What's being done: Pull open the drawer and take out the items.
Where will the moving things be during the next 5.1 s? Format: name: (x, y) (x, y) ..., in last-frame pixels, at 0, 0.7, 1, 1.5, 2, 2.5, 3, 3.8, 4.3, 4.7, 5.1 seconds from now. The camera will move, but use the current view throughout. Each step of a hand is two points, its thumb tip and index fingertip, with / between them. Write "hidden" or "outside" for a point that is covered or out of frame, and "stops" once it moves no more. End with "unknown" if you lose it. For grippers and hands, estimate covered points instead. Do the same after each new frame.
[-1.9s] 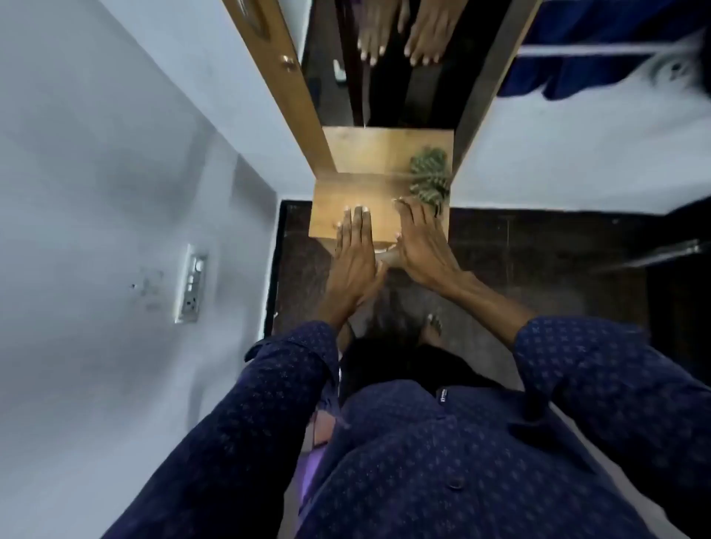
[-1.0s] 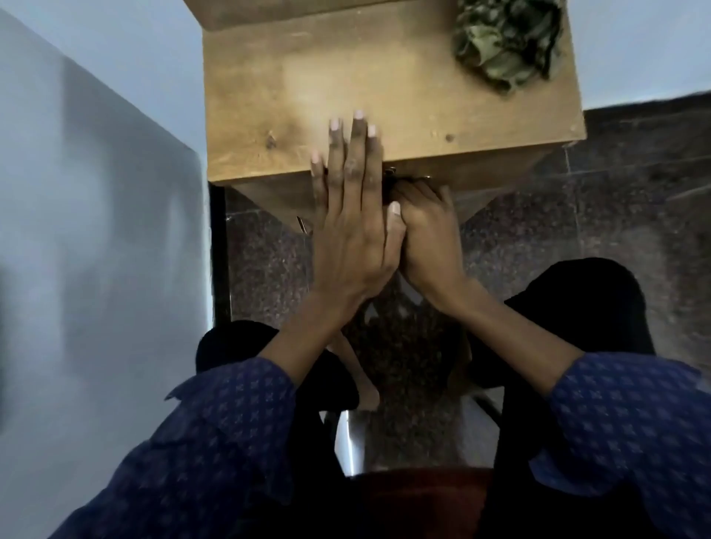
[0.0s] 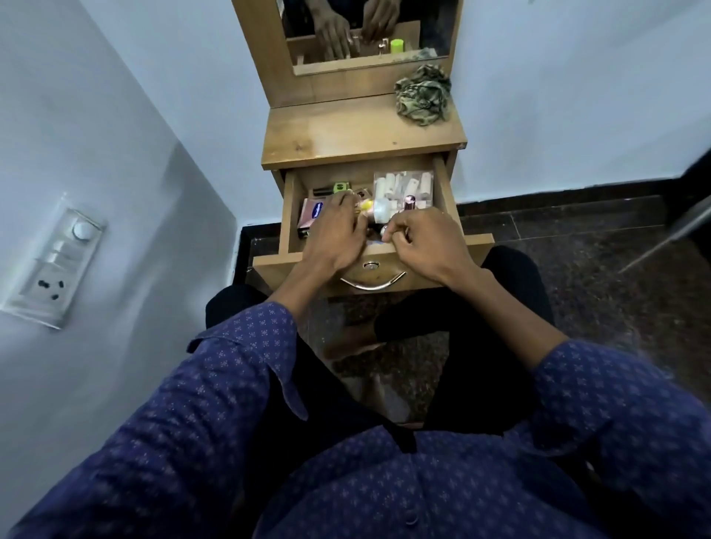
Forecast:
clear plastic box of white items: (403, 189) (403, 189) (408, 188) (407, 182) (382, 161) (337, 131) (313, 132) (296, 90) (297, 112) (290, 109) (292, 110)
left hand: (363, 213)/(356, 200) (376, 192)/(370, 204) (383, 185)/(385, 195) (376, 184)/(376, 190) (347, 161)/(349, 173) (307, 126)/(310, 141) (307, 148)/(304, 130) (275, 104)/(268, 102) (277, 124)/(267, 121) (275, 132)/(265, 117) (278, 130)/(268, 115)
right hand: (399, 232)/(386, 240) (434, 173)/(416, 180) (439, 185)/(424, 186) (441, 184)/(430, 181) (426, 170)/(421, 174) (384, 144)/(389, 147) (328, 151)/(342, 140) (325, 92)/(338, 96) (322, 124)/(331, 110) (312, 127)/(317, 117) (314, 131)/(318, 115)

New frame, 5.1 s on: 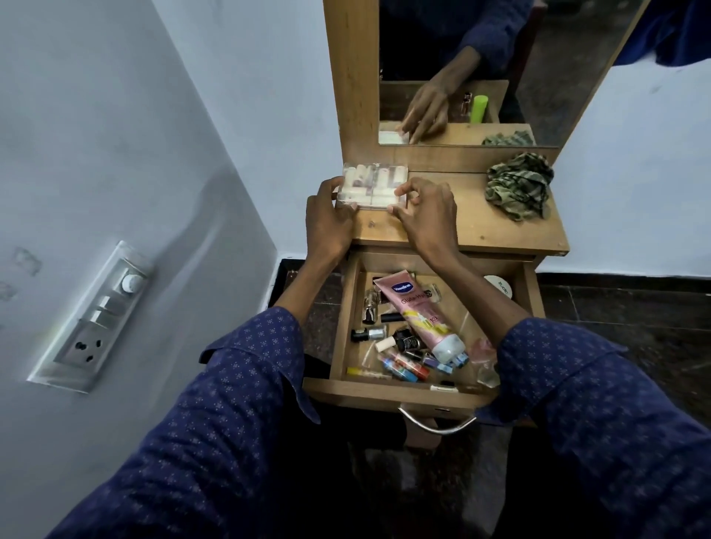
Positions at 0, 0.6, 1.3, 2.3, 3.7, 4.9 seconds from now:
pink Vaseline tube: (419, 315) (423, 316) (427, 262) (438, 187) (432, 131) (430, 130)
slim beige makeup tube with black cap: hidden hidden hidden (453, 279) (452, 158) (449, 165)
left hand: (352, 202)/(344, 183) (419, 285)/(377, 282) (416, 249)/(406, 243) (431, 169)/(413, 155) (420, 146)/(400, 122) (391, 298)/(394, 277)
right hand: (392, 209)/(399, 193) (453, 284)/(453, 283) (452, 291)/(448, 287) (462, 298)/(457, 275) (458, 185)/(468, 160) (418, 308)/(414, 309)

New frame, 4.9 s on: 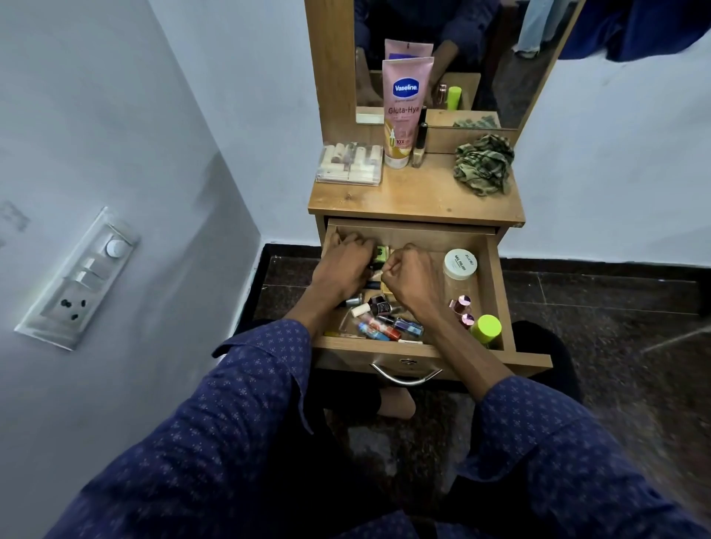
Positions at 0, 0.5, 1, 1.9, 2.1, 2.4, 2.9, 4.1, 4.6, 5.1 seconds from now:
dark red nail polish with black cap: hidden (363, 239) (366, 239) (395, 161) stops
yellow nail polish with black cap: hidden (376, 282) (398, 248) (406, 166) stops
green nail polish with black cap: (380, 255) (380, 255) (380, 255) (380, 255) (380, 255) (380, 255) (380, 255) (377, 254) (370, 240) (338, 176)
clear nail polish with dark cap: (390, 307) (390, 307) (390, 307) (390, 307) (390, 307) (390, 307) hidden (393, 264) (396, 254) (362, 175)
left hand: (367, 268)/(370, 248) (370, 242)/(364, 238) (355, 229)/(357, 219) (390, 154)/(391, 146) (394, 160)/(391, 151) (385, 164)/(378, 160) (358, 252)/(363, 245) (363, 253)/(366, 241) (364, 235)/(363, 230) (332, 159)/(331, 161)
right hand: (391, 276)/(387, 276) (369, 294)/(374, 272) (404, 234)/(405, 231) (404, 159)/(407, 154) (402, 161)/(407, 154) (412, 166)/(418, 149) (395, 284)/(380, 280) (397, 263)/(396, 258) (401, 256)/(401, 241) (363, 182)/(369, 161)

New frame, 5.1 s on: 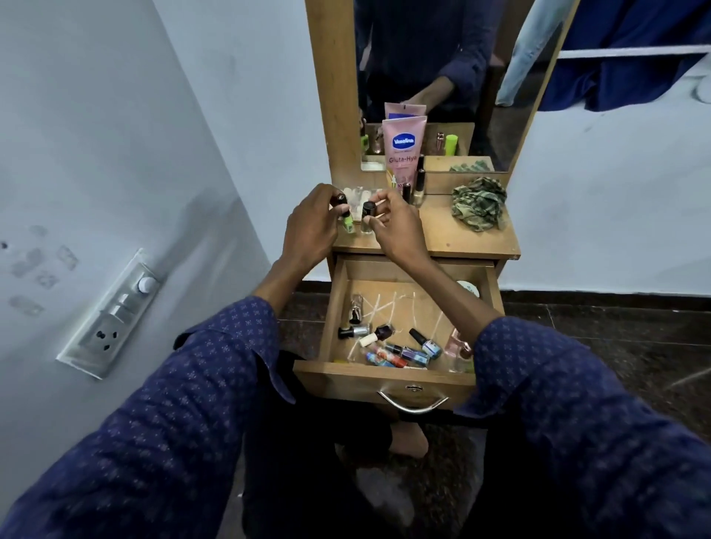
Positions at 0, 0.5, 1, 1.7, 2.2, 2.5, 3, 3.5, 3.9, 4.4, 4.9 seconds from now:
clear nail polish with dark cap: (368, 216) (355, 214) stops
glitter nail polish with black cap: (355, 310) (355, 310) (355, 310) (356, 309) (357, 308) (362, 301) (363, 261) (355, 224) (355, 224) stops
silver nail polish with black cap: (354, 331) (354, 331) (354, 331) (354, 331) (354, 331) (375, 305) (386, 264) (380, 221) (369, 218) stops
left hand: (340, 203)/(339, 204) (329, 217)/(338, 204) (341, 219)/(335, 205) (351, 307)/(362, 294) (353, 306)/(358, 299) (357, 300)/(359, 287) (366, 266)/(359, 259) (357, 234)/(349, 233) (359, 230)/(348, 228) (384, 303)/(372, 298) (379, 338)/(371, 329)
right hand: (368, 222)/(373, 203) (356, 219)/(361, 201) (360, 229)/(365, 207) (361, 333)/(359, 325) (364, 334)/(363, 324) (383, 315)/(381, 304) (388, 275)/(392, 259) (378, 229)/(385, 219) (369, 229)/(374, 217) (396, 286)/(396, 284) (406, 330)/(414, 323)

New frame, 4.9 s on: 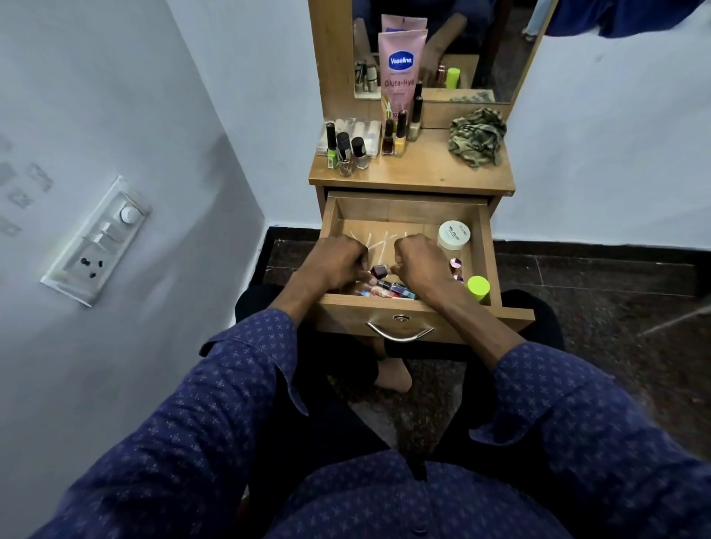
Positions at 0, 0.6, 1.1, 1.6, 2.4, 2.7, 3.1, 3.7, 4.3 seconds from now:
dark nail polish with white cap: (377, 272) (374, 267) (368, 208) (372, 149) (372, 149) (372, 152) stops
light blue nail polish with black cap: (407, 272) (399, 266) (393, 211) (392, 150) stops
red lip balm tube: (383, 292) (383, 292) (383, 292) (383, 292) (383, 292) (383, 292) (383, 292) (382, 291) (389, 279)
small blue spray bottle: (400, 290) (400, 290) (400, 290) (400, 290) (400, 290) (400, 290) (400, 290) (397, 273) (393, 257)
left hand: (369, 274)/(361, 265) (370, 268)/(364, 261) (368, 208)/(367, 198) (370, 145)/(369, 136) (377, 145)/(378, 134) (387, 188)/(380, 183) (376, 278)/(371, 273) (371, 294)/(370, 280) (372, 277)/(372, 258)
right hand: (396, 266)/(404, 260) (407, 260)/(407, 257) (392, 206)/(394, 198) (394, 142)/(390, 132) (397, 149)/(392, 133) (398, 179)/(391, 174) (391, 272)/(386, 272) (387, 290)/(386, 283) (393, 259)/(389, 257)

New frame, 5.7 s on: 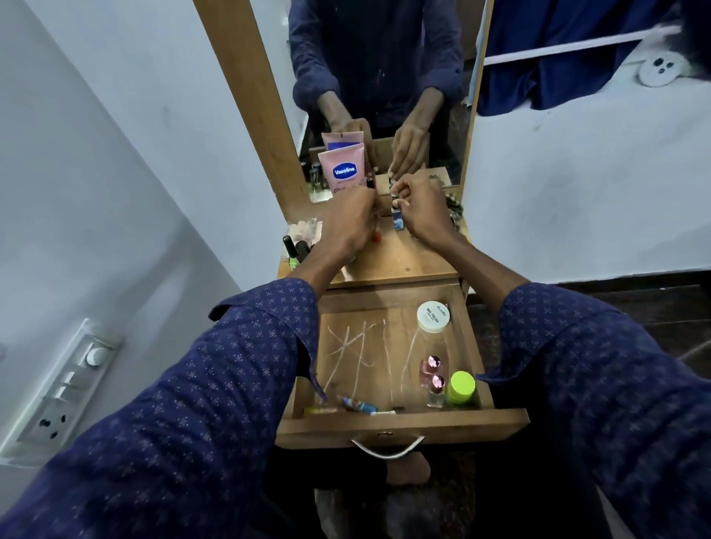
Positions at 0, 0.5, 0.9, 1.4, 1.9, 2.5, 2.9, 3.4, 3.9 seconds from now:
yellow lip balm tube: (321, 410) (321, 410) (321, 410) hidden hidden hidden (339, 371) (346, 315) (353, 280)
blue lip balm tube: (359, 405) (359, 405) (359, 405) (359, 405) (359, 405) (353, 388) (358, 358) (374, 316) (369, 268)
left hand: (373, 208)/(377, 204) (377, 209)/(378, 205) (380, 246)/(377, 240) (330, 383)/(341, 385) (322, 394)/(332, 403) (321, 402)/(333, 398) (333, 373)/(339, 361) (354, 319)/(345, 306) (363, 289)/(351, 280)
right hand: (403, 203)/(395, 197) (397, 203)/(394, 193) (394, 231)/(389, 219) (369, 385)/(364, 386) (365, 401)/(361, 400) (363, 395)/(364, 390) (365, 363)/(368, 359) (377, 323)/(382, 318) (371, 271)/(380, 264)

